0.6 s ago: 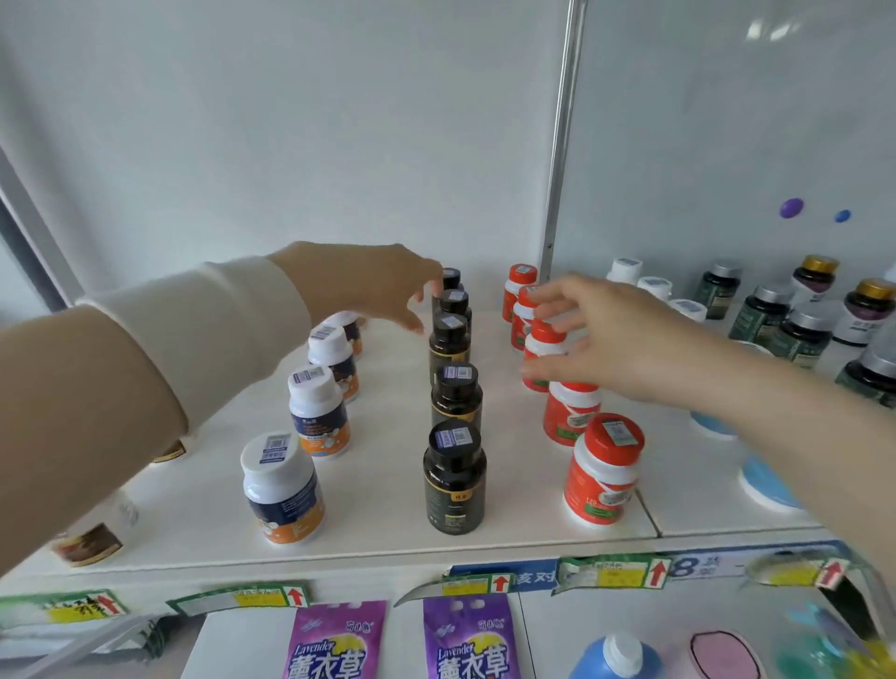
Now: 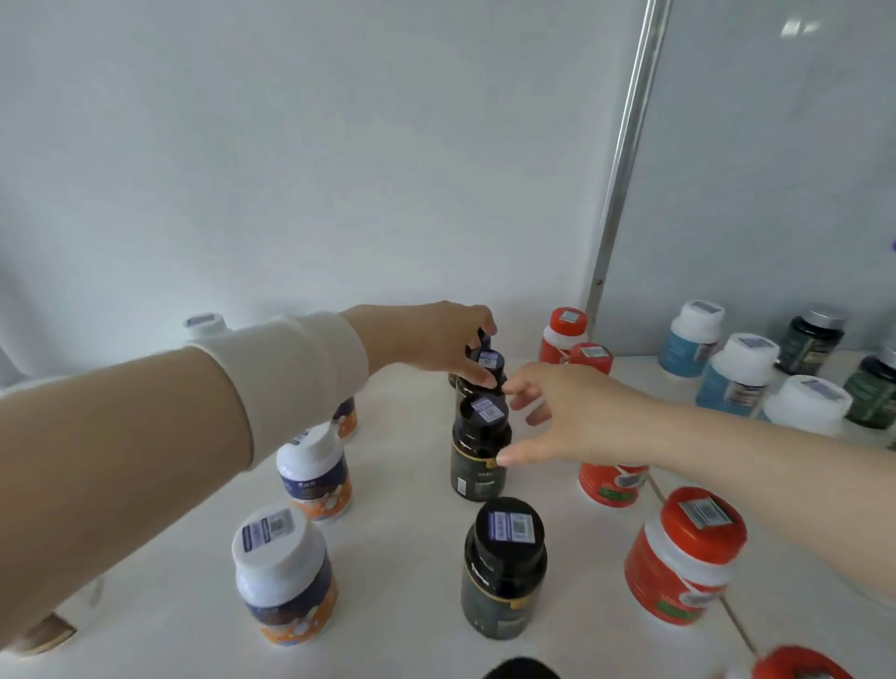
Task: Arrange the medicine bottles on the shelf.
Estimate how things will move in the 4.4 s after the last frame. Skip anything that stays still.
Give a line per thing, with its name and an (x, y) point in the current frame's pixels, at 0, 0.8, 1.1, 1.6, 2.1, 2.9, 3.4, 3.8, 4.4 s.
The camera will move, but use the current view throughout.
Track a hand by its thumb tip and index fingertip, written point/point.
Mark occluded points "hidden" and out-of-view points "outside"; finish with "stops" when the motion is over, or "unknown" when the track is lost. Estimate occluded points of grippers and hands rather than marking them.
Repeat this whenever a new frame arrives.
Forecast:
black bottle with gold-trimmed label: (480, 378) (480, 379) (478, 388) (477, 388) (469, 397) stops
white bottle with blue and orange label: (284, 575) (284, 575) (284, 575) (284, 575) (284, 575) (280, 561) (273, 572) (271, 573) (261, 585)
left hand: (496, 382)/(492, 330) (485, 389)/(486, 355) (483, 392)/(486, 360) (476, 388)/(485, 343) (315, 398)/(350, 358) (282, 576)/(281, 481) (279, 569)/(282, 522) (273, 575)/(285, 515) (248, 392)/(275, 338)
right hand: (484, 453)/(487, 378) (473, 462)/(470, 402) (479, 468)/(476, 414) (492, 455)/(490, 387) (503, 402)/(500, 326) outside outside outside (336, 458)/(362, 361)

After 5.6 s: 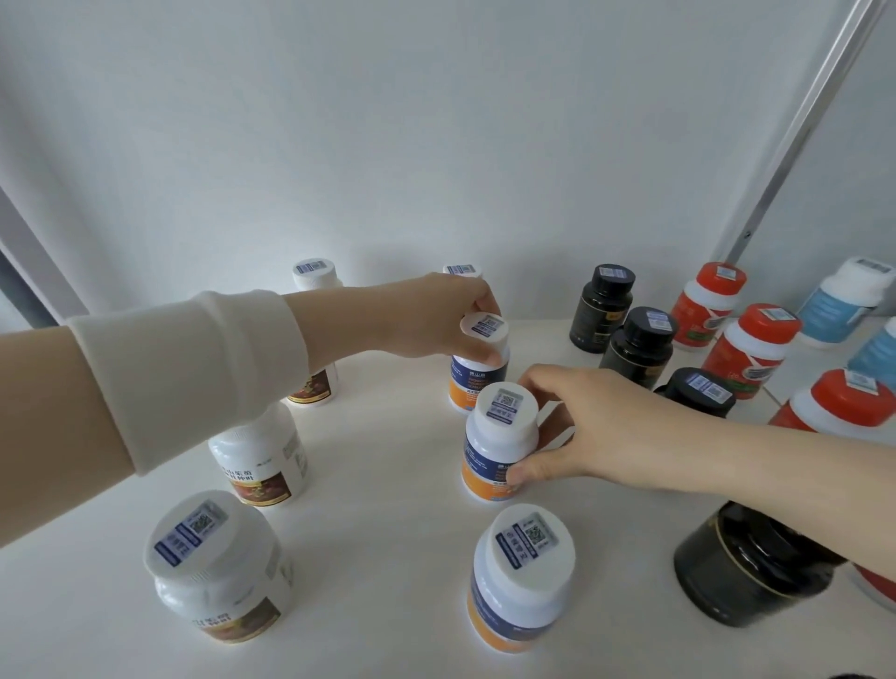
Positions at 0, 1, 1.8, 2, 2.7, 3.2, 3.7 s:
white bottle with brown and gold label: (220, 566) (220, 566) (235, 552) (223, 574) (206, 594) stops
white bottle with brown and gold label: (311, 384) (311, 384) (311, 384) (311, 384) (311, 384) (311, 384) (291, 350)
left hand: (499, 353)/(494, 321) (274, 372)/(311, 318) (237, 591)/(249, 507) (232, 606)/(235, 530) (129, 542)/(142, 456) (221, 364)/(229, 302) (312, 336)/(310, 296)
right hand: (495, 476)/(491, 405) (503, 407)/(488, 295) outside outside outside/(250, 586) (254, 452)/(287, 348) (227, 469)/(254, 396)

